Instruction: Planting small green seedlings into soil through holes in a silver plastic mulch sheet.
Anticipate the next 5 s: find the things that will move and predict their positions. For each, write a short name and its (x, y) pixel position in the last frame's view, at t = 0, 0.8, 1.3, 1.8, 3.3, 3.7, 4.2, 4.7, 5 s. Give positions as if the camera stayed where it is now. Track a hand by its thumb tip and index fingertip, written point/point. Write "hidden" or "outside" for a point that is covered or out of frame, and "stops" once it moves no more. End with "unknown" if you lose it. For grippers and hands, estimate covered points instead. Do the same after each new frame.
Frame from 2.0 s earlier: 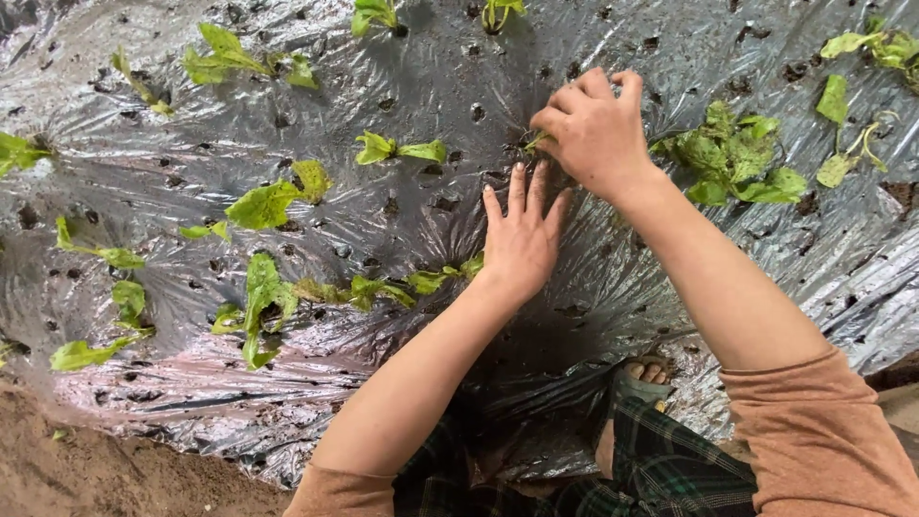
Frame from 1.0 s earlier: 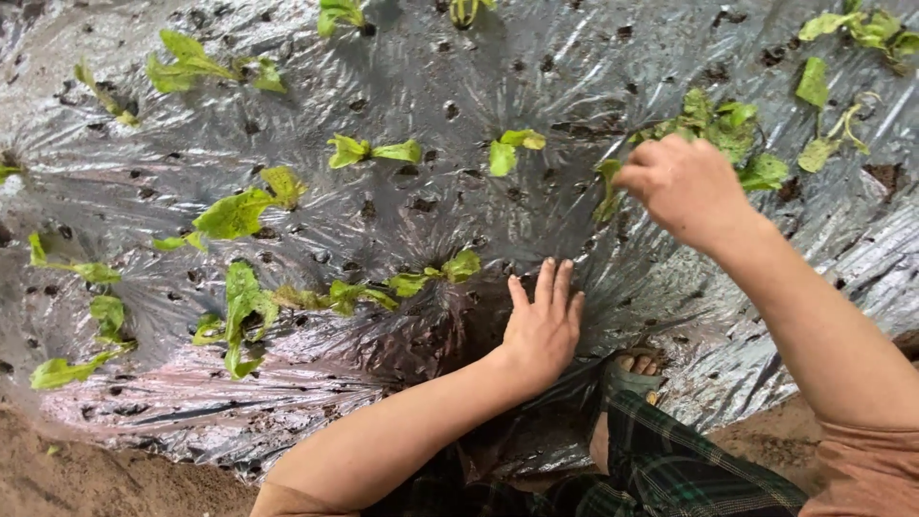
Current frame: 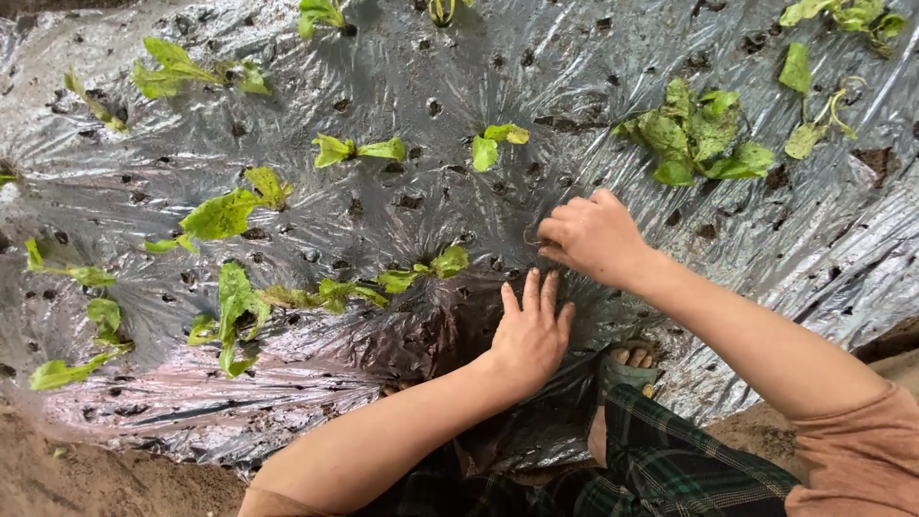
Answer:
tiny green seedling with a thin root: (543, 241) (530, 239) (527, 238) hidden (553, 220) (558, 215) stops
left hand: (555, 330)/(567, 307) (560, 326)/(565, 312) (561, 326)/(564, 312) (565, 345)/(576, 304) (544, 225)/(550, 216) (538, 220)/(549, 210) (530, 212)/(527, 194) (538, 223)/(539, 199) (534, 220)/(538, 210)
right hand: (540, 253)/(549, 236) (540, 240)/(542, 232) (539, 235)/(540, 226) (551, 246)/(539, 226) (555, 219)/(550, 215) (560, 212)/(555, 206) stops

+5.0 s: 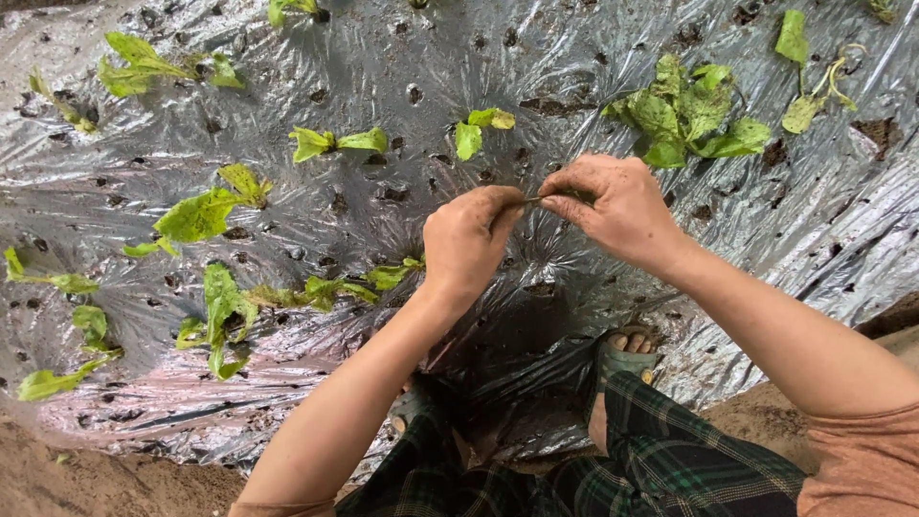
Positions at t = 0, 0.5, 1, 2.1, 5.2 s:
tiny green seedling with a thin root: (549, 198) hidden hidden (543, 239) (543, 239)
large broad-leaved seedling: (689, 113) (689, 113) (689, 113) (678, 120) (749, 111)
left hand: (519, 207)/(523, 196) (514, 243)/(517, 213) (504, 251)/(504, 248) (488, 249)/(502, 241) (535, 225)/(536, 203)
right hand: (545, 192)/(539, 187) (550, 214)/(556, 206) (526, 228)/(536, 231) (713, 133)/(707, 117) outside

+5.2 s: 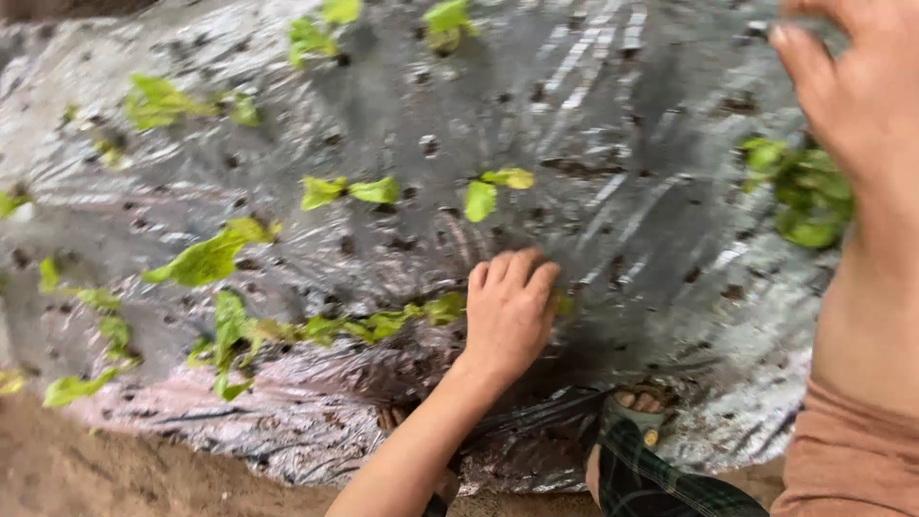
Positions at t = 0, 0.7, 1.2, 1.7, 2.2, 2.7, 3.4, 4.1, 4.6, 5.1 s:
large broad-leaved seedling: (811, 194) (838, 206) (880, 164) (838, 165) (846, 172) (756, 281) (702, 297) (726, 194) (700, 180) (696, 161)
left hand: (553, 290)/(556, 268) (629, 292)/(641, 227) (628, 293)/(643, 225) (629, 294)/(644, 225) (733, 295)/(746, 257) (716, 272)/(718, 260) (653, 262)/(661, 272) (648, 273)/(643, 210) (640, 284)/(647, 217) (630, 277)/(647, 218)
right hand: (778, 37)/(785, 15) (867, 199)/(856, 166) outside (889, 190)/(902, 161) (864, 234)/(842, 224) (735, 306)/(725, 241) (688, 278)/(678, 264) (702, 106)/(705, 109) (648, 126)/(647, 118) (624, 91)/(621, 94)

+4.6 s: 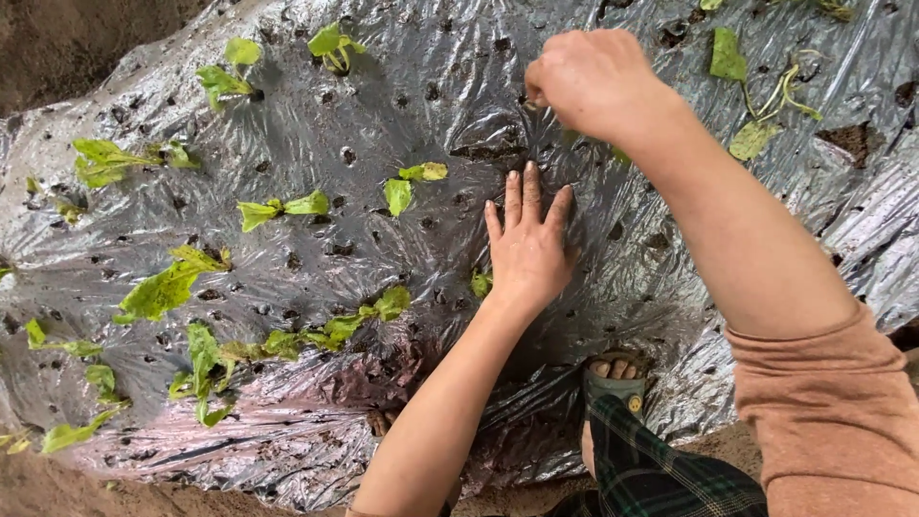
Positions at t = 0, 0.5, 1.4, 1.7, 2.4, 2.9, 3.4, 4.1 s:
large broad-leaved seedling: (596, 141) (588, 125) (573, 95) stops
leggy two-leaf seedling with pale stems: (752, 98) (752, 98) (752, 98) (752, 98) (721, 84) (690, 159) (690, 165) (664, 189)
small narrow-leaved green seedling: (648, 130) (648, 130) (648, 130) (648, 130) (648, 130) (648, 130) (648, 130) (667, 115)
left hand: (573, 250)/(565, 185) (562, 245)/(566, 187) (576, 257)/(566, 193) (587, 276)/(582, 207) (607, 320)/(632, 275) (617, 324)/(629, 285) (616, 320)/(628, 285) (599, 331)/(634, 276)
right hand: (537, 101)/(539, 95) (508, 74)/(511, 77) (613, 69)/(611, 24) (781, 57)/(809, 79) (721, 163)/(743, 205) (620, 223)/(629, 230) (624, 219)/(628, 229) (678, 131)/(690, 122)

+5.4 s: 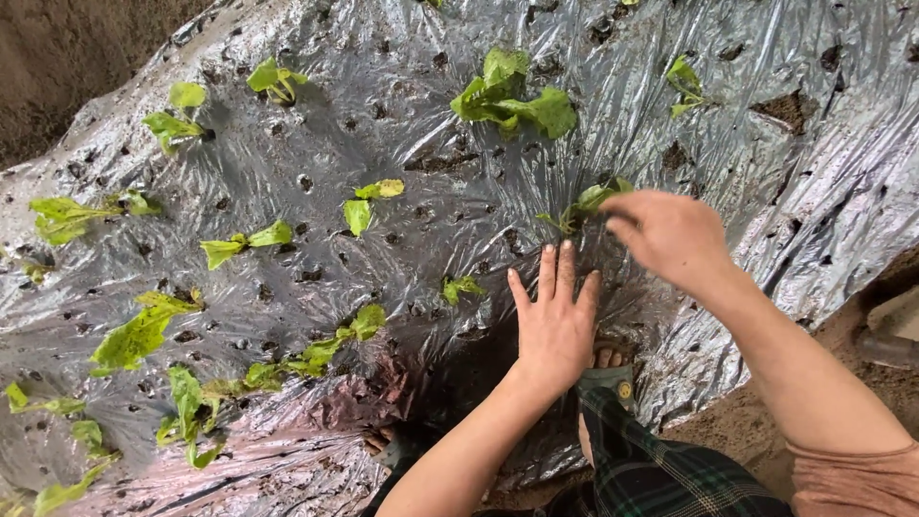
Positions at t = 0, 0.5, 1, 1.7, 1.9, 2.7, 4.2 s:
small narrow-leaved green seedling: (686, 86) (686, 86) (679, 100) (578, 6) (516, 97) (490, 164) hidden
left hand: (590, 322)/(594, 279) (586, 322)/(595, 280) (571, 339)/(600, 271) (600, 326)/(594, 278) (528, 211)/(520, 174) (471, 168)/(471, 159) (529, 225)/(500, 177)
right hand: (609, 219)/(603, 202) (588, 203)/(569, 203) (693, 100)/(699, 101) outside (506, 93)/(495, 68) (508, 164)/(512, 156) unknown

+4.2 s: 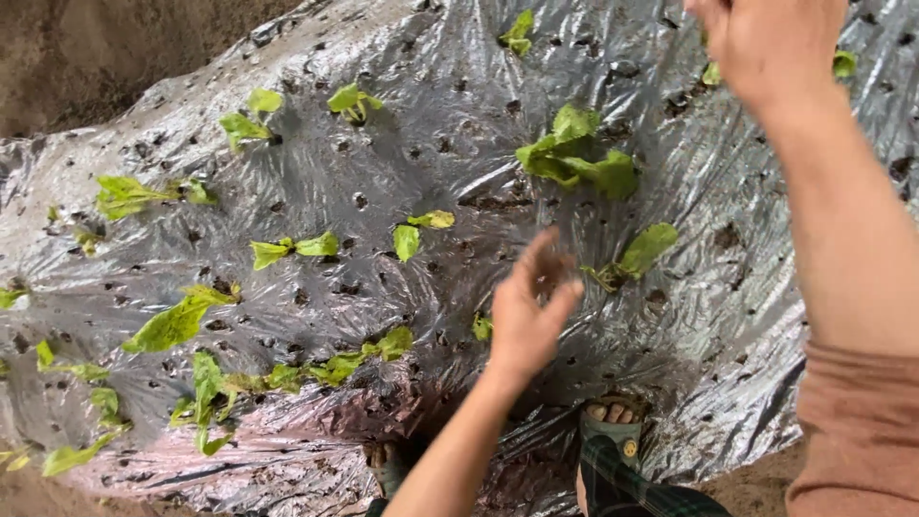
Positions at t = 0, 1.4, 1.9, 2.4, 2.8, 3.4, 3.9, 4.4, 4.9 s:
leafy clump of green seedlings: (841, 63) (841, 63) (802, 76) (894, 75) (797, 166) (651, 227) (633, 224) (625, 223) (612, 248)
left hand: (578, 285)/(556, 231) (596, 327)/(589, 291) (604, 336)/(599, 301) (609, 338)/(604, 308) (632, 308)/(636, 282) (612, 276)/(614, 266) (579, 284)/(584, 278) (579, 292)/(573, 285) (576, 291)/(574, 288)

